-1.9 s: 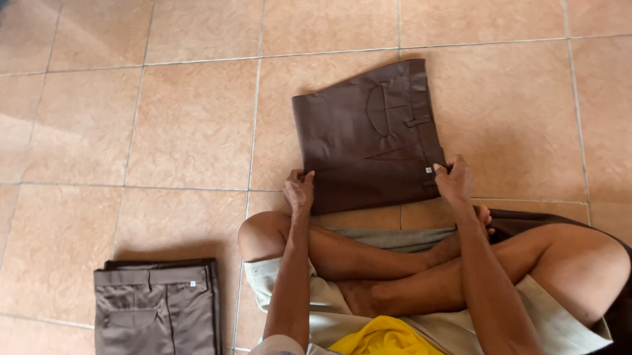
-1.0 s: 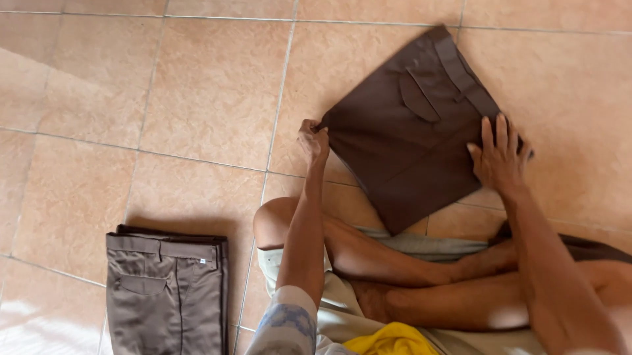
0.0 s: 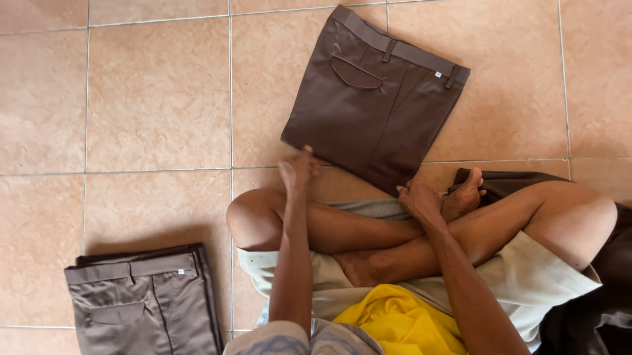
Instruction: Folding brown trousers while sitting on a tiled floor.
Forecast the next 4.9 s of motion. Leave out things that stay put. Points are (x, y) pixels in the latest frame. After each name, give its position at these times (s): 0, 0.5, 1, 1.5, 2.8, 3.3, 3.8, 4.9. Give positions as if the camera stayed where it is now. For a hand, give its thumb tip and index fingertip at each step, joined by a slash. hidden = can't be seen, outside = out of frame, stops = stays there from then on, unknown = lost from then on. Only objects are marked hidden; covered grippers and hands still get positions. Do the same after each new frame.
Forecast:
folded brown trousers: (373, 101) (342, 98) (333, 107) (349, 104) (358, 113) (332, 160) (207, 263) (150, 300)
left hand: (308, 148)/(312, 160) (298, 156)/(289, 159) (282, 160)/(283, 165) (318, 135)/(295, 120) (307, 146)/(297, 147) (291, 171)/(288, 163) outside (192, 354)/outside
right hand: (399, 188)/(405, 193) (398, 188)/(398, 183) (404, 142)/(415, 134) (378, 138)/(392, 115) (407, 147)/(423, 137) unknown

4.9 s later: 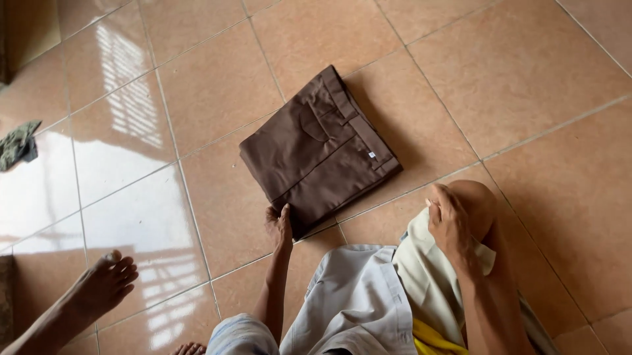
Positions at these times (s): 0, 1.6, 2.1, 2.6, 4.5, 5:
folded brown trousers: (318, 150) hidden hidden hidden (370, 175) (370, 175)
left hand: (287, 205)/(282, 209) (529, 353)/(536, 347) (529, 352)/(535, 346) outside (586, 261)/(591, 260) (603, 314)/(582, 304)

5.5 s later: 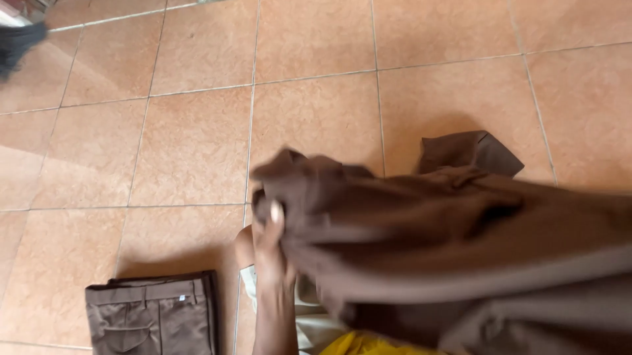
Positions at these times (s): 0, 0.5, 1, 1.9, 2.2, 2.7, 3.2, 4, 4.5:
brown trousers with red label: (444, 242) (384, 154) (364, 167) (367, 189) (341, 197) (381, 188) (394, 174) (380, 186) (384, 194)
left hand: (283, 211)/(283, 185) (385, 220)/(365, 205) (279, 161)/(270, 162) (300, 162)/(294, 157) (406, 194)/(397, 175) (419, 293)/(422, 274) (355, 237)/(358, 226) (345, 200)/(347, 180) (368, 241)/(362, 212)

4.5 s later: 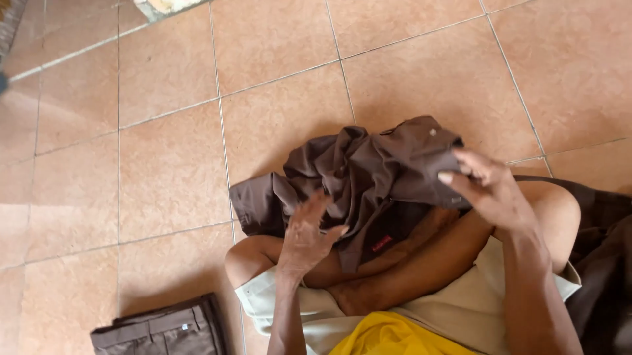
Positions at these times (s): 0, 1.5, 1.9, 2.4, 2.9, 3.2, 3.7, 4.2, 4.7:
brown trousers with red label: (355, 182) (329, 194) (334, 199) (337, 192) (330, 194) (330, 194) (341, 183) (337, 138) (365, 141)
left hand: (349, 234)/(337, 206) (277, 138)/(283, 136) (367, 167)/(367, 154) (387, 223)/(398, 195) (383, 224)/(387, 206) (386, 238)/(396, 212) (430, 157)/(427, 149) (253, 163)/(251, 159) (258, 211)/(259, 211)
right hand: (446, 182)/(450, 152) (429, 237)/(422, 239) (412, 240)/(412, 225) (420, 255)/(419, 238) (417, 245)/(415, 227) (416, 242)/(413, 226) (377, 231)/(371, 219) (455, 121)/(465, 116) (421, 149)/(423, 131)

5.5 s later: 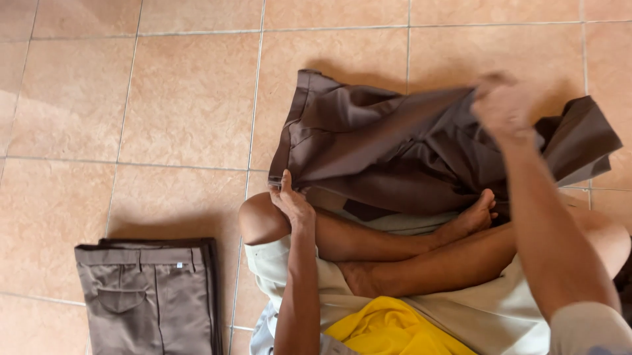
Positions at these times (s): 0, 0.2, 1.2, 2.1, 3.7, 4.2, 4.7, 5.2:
brown trousers with red label: (425, 146) (414, 135) (412, 134) (416, 136) (375, 137) (389, 109) (372, 130) (379, 132)
left hand: (283, 175)/(275, 174) (274, 169)/(266, 171) (271, 155)/(269, 162) (265, 158)/(252, 167) (316, 135)/(315, 119) (331, 128)/(333, 115) (295, 134)/(296, 127) (294, 173)/(293, 165)
right hand: (483, 102)/(478, 98) (511, 131)/(510, 140) (449, 175)/(447, 168) (465, 162)/(462, 160) (472, 104)/(486, 78) (482, 139)/(494, 112) (435, 177)/(427, 168) (564, 143)/(532, 145)

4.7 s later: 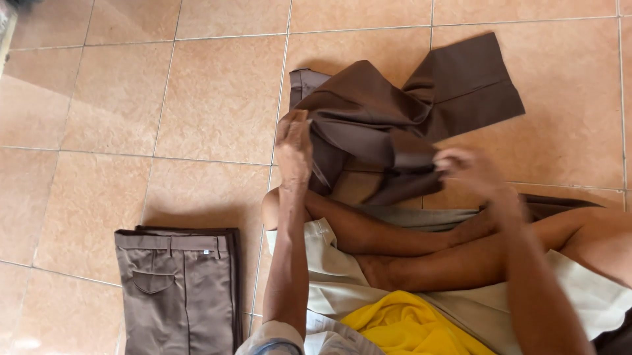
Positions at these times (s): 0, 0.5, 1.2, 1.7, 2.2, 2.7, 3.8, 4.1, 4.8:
brown trousers with red label: (385, 118) (391, 121) (395, 120) (395, 115) (407, 125) (399, 122) (402, 132) (398, 131) (396, 94)
left hand: (309, 121)/(310, 114) (308, 161)/(307, 152) (301, 157)/(301, 151) (301, 155)/(302, 150) (304, 156)/(302, 145) (300, 155)/(300, 147) (295, 151)/(296, 147) (298, 157)/(297, 149) (303, 124)/(304, 113)
right hand: (448, 167)/(441, 158) (583, 132)/(551, 135) (517, 179)/(529, 177) (483, 125)/(483, 108) (468, 175)/(463, 166) (485, 199)/(489, 193) (515, 165)/(504, 162) (540, 188)/(521, 167) outside

